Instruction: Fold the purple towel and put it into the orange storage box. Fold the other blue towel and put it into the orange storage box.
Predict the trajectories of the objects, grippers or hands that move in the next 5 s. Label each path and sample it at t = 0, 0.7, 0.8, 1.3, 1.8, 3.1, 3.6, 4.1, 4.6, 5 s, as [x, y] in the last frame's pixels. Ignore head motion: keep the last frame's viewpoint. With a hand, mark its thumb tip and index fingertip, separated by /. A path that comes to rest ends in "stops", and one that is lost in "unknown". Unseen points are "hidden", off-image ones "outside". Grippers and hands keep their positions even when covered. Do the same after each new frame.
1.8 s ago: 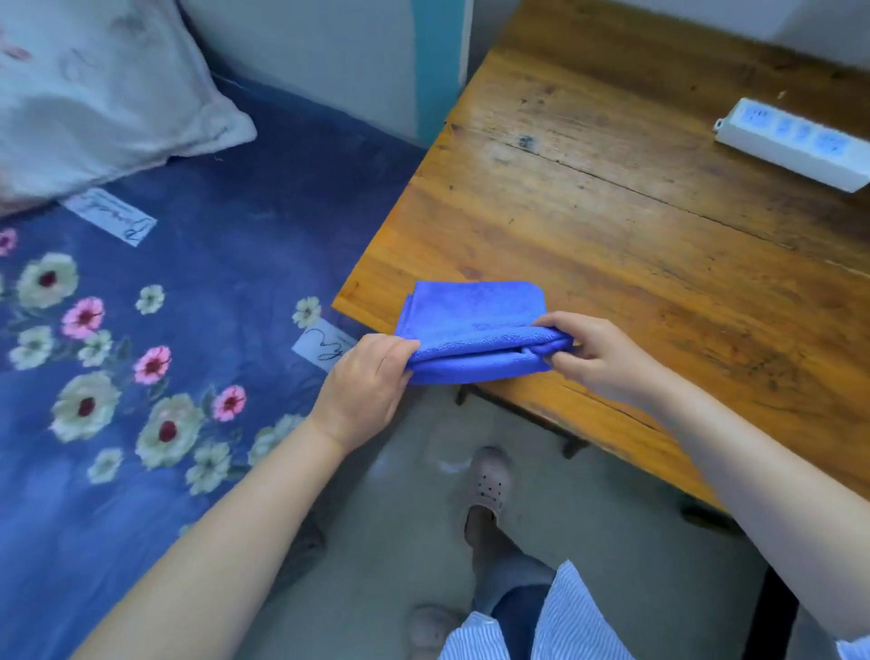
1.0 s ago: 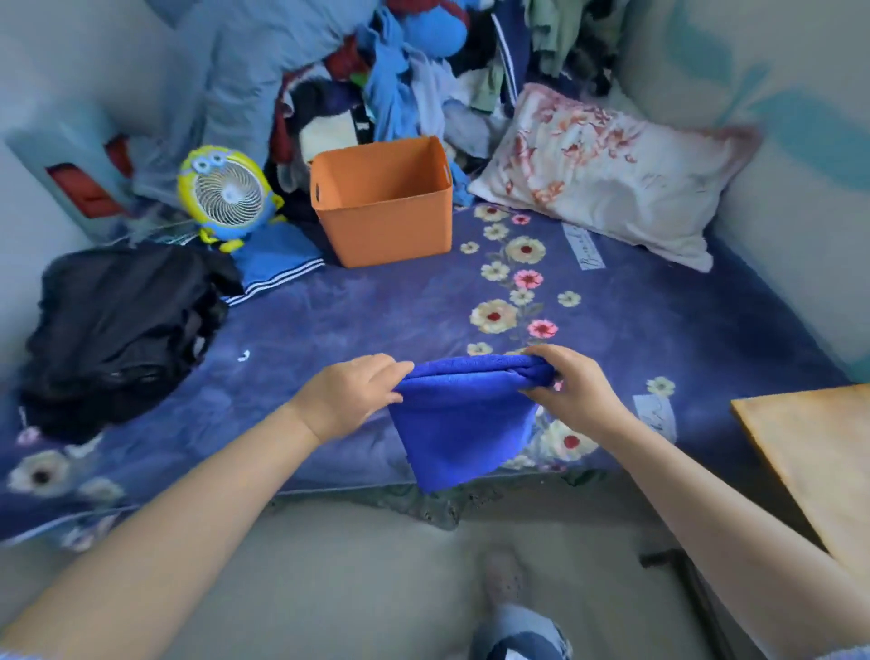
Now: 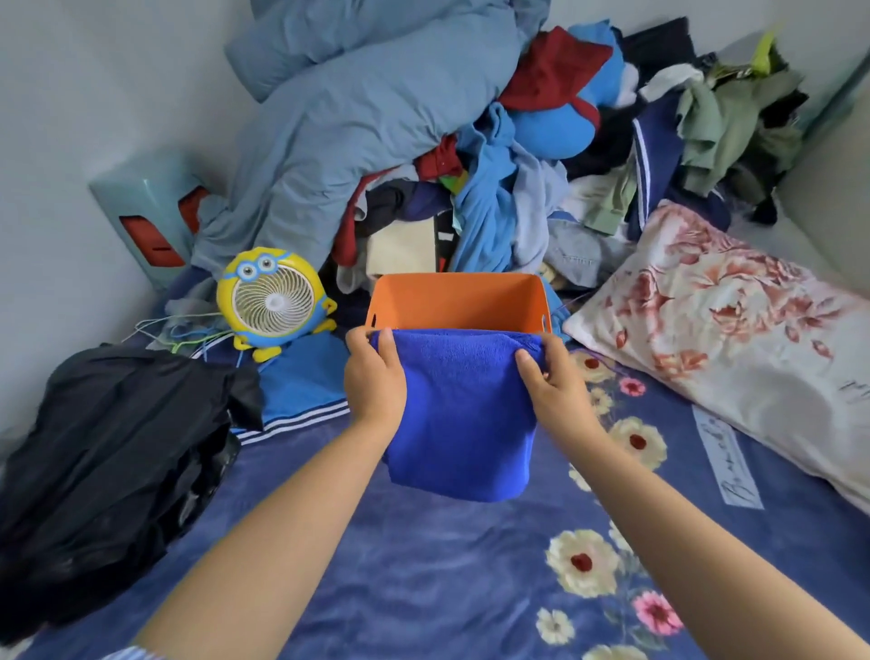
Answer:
blue towel: [461, 411] [429, 315] [426, 323] [424, 348] [424, 347] [424, 348] [424, 348] [424, 348] [424, 348] hidden
left hand: [375, 324]/[368, 330] [395, 292]/[399, 295] [395, 303]/[397, 308] [394, 333]/[386, 337] [396, 335]/[387, 338] [411, 355]/[408, 346] [404, 273]/[404, 269] [486, 267]/[486, 253] outside unknown
right hand: [516, 348]/[513, 339] [462, 300]/[463, 303] [460, 315]/[457, 311] [451, 334]/[459, 339] [434, 358]/[461, 337] [438, 377]/[439, 354] [454, 296]/[451, 287] [591, 302]/[582, 275] unknown

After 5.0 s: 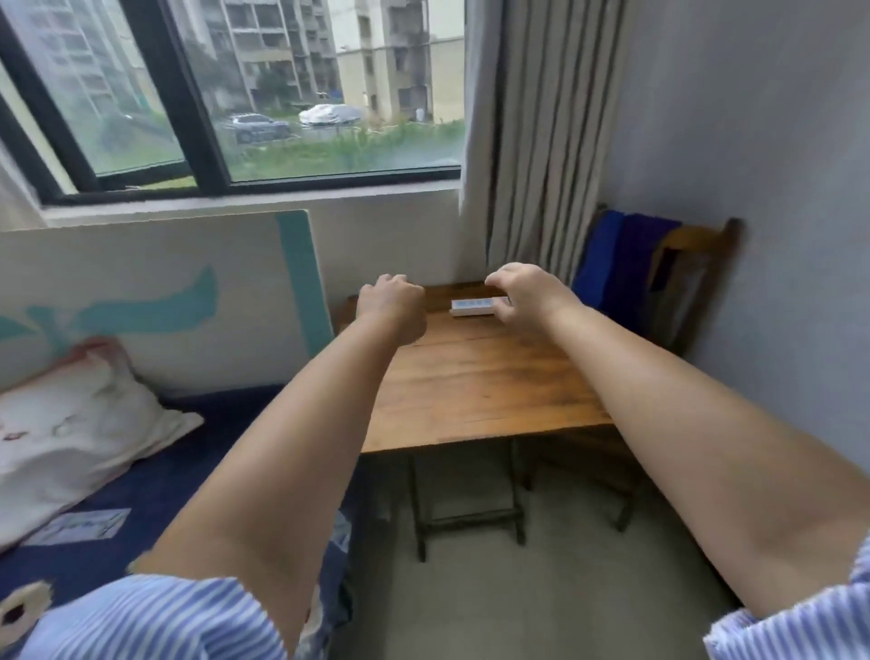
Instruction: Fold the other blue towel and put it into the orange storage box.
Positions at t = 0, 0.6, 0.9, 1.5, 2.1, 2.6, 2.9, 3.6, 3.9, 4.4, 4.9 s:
purple towel: [635, 265] [635, 265] [635, 265] [635, 265] [636, 259] [653, 257] [650, 241] [511, 282] [461, 312] [432, 351] [436, 392]
left hand: [411, 306]/[411, 300] [617, 231]/[611, 237] [632, 196]/[623, 206] [633, 207]/[627, 212] [632, 220]/[626, 223] [644, 228]/[648, 226] [634, 217]/[639, 214] [492, 224]/[488, 227] [432, 248]/[429, 252] [398, 296]/[399, 299] [406, 356]/[409, 367]
right hand: [492, 296]/[485, 277] [725, 239]/[715, 235] [703, 207]/[697, 207] [681, 219]/[675, 221] [668, 236]/[667, 232] [692, 234]/[688, 230] [687, 211]/[684, 213] [548, 220]/[544, 221] [483, 241]/[480, 243] [434, 276]/[429, 280] [426, 346]/[429, 345]

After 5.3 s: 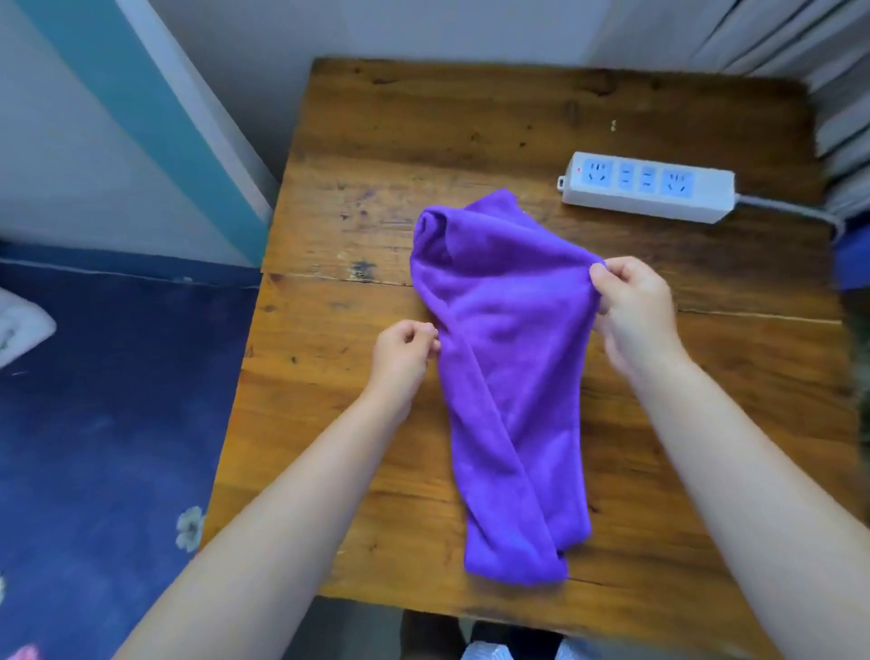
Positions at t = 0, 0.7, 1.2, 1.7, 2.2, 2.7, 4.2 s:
purple towel: [510, 374] [551, 384] [564, 359] [562, 358] [549, 369] [558, 366] [408, 198]
left hand: [427, 330]/[438, 339] [494, 290]/[490, 317] [502, 203]/[488, 184] [568, 325]/[545, 342] [490, 346]/[484, 372] [515, 336]/[516, 336] [153, 200]/[132, 230]
right hand: [589, 270]/[591, 278] [674, 347]/[654, 340] [681, 435]/[667, 432] [640, 381]/[643, 382] [639, 401]/[653, 400] [660, 374]/[659, 369] [694, 132]/[667, 130]

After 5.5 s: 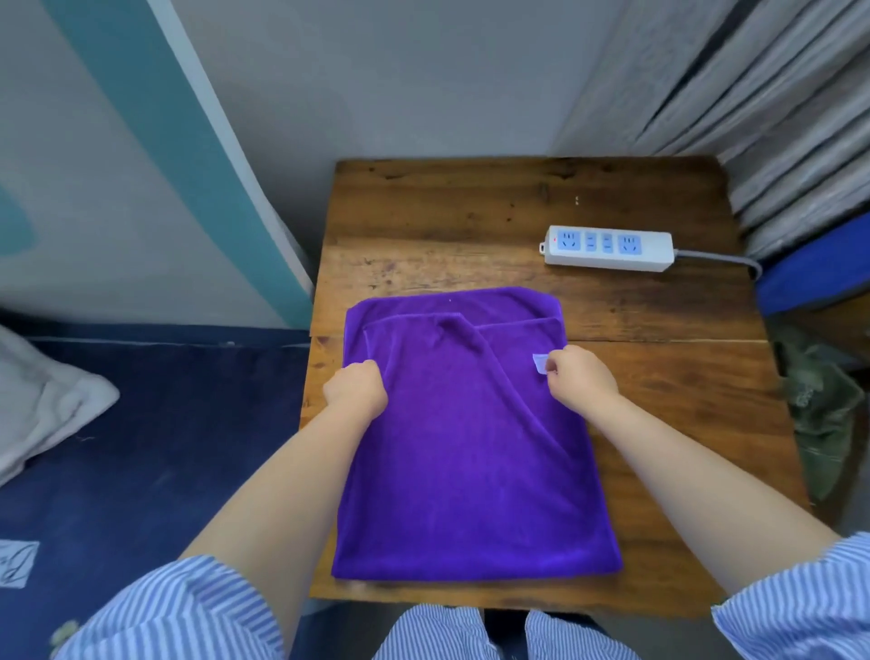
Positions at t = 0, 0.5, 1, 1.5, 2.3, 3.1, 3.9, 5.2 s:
purple towel: [466, 438] [466, 433] [463, 414] [463, 403] [461, 406] [614, 140] [480, 167] [457, 411]
left hand: [363, 382]/[365, 377] [378, 327]/[378, 316] [351, 307]/[345, 311] [373, 301]/[370, 307] [317, 281]/[322, 274] outside [163, 59]/[198, 44] [330, 545]/[337, 537]
right hand: [557, 366]/[550, 367] [541, 323]/[537, 317] [538, 299]/[538, 298] [524, 297]/[529, 291] [588, 284]/[606, 287] outside [790, 72]/[765, 60] [566, 546]/[576, 528]

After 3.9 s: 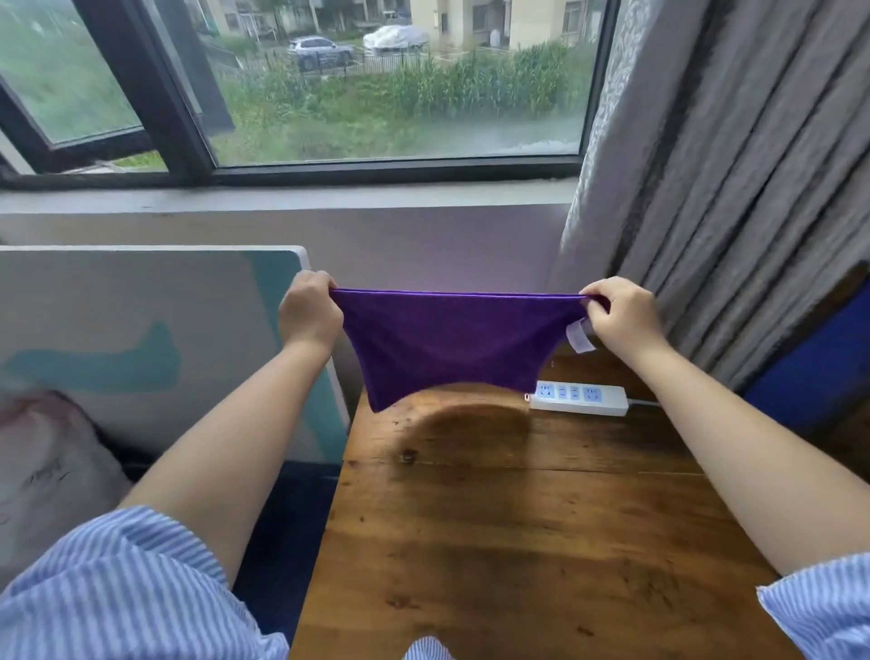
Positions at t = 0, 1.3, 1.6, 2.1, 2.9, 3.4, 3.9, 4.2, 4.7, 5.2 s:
purple towel: [455, 339] [458, 538] [458, 546] [458, 546] [457, 540] [457, 544] [451, 587] [452, 592] [459, 598] [458, 610]
left hand: [312, 296]/[325, 289] outside/[338, 659] [387, 512]/[391, 512] [431, 472]/[426, 446] [382, 443]/[385, 428] [364, 460]/[362, 459] [328, 574]/[334, 570] [327, 621]/[336, 618] [325, 657]/[340, 652] [344, 656]/[353, 648]
right hand: [594, 298]/[585, 293] outside [491, 512]/[494, 512] [454, 465]/[450, 441] [525, 445]/[521, 429] [535, 451]/[534, 447] [586, 609]/[572, 597] outside/[585, 659] outside outside

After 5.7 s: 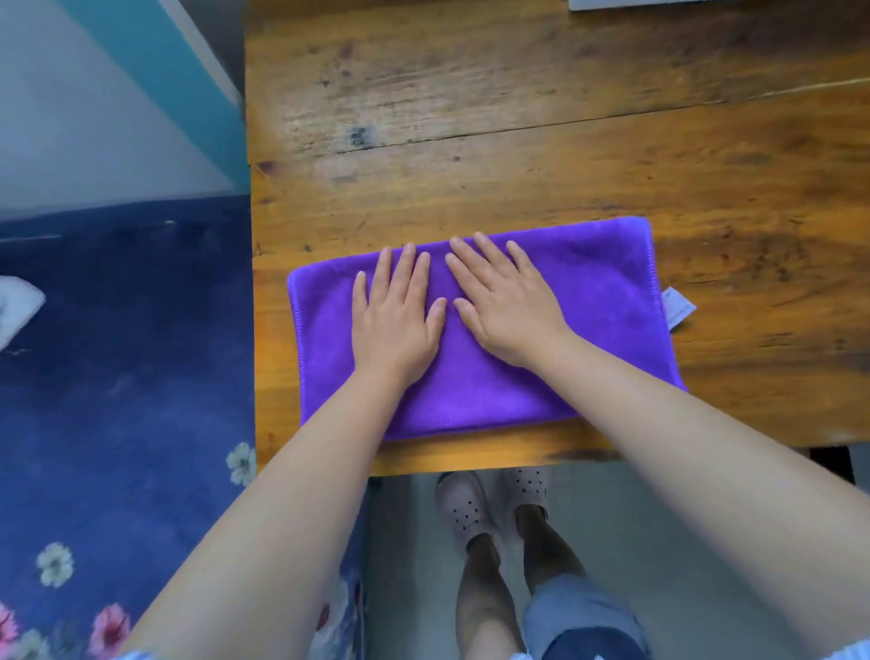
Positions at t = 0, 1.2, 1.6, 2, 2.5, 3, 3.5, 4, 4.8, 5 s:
purple towel: [478, 329] [472, 326] [478, 322] [444, 340] [382, 338] [383, 341] [389, 344] [389, 344] [389, 338] [388, 336]
left hand: [435, 296]/[416, 248] [475, 339]/[439, 283] [482, 334]/[443, 280] [387, 332]/[364, 296] [265, 404]/[286, 390] [290, 324]/[295, 327] [312, 351]/[272, 322] [309, 363]/[296, 331] [368, 485]/[357, 417] [386, 448]/[366, 383]
right hand: [457, 295]/[449, 245] [608, 334]/[659, 305] [622, 306]/[626, 302] [517, 303]/[514, 297] [331, 368]/[341, 356] [369, 405]/[355, 383] [403, 302]/[398, 253] [435, 435]/[433, 390] [470, 405]/[470, 417] [478, 409]/[462, 397]

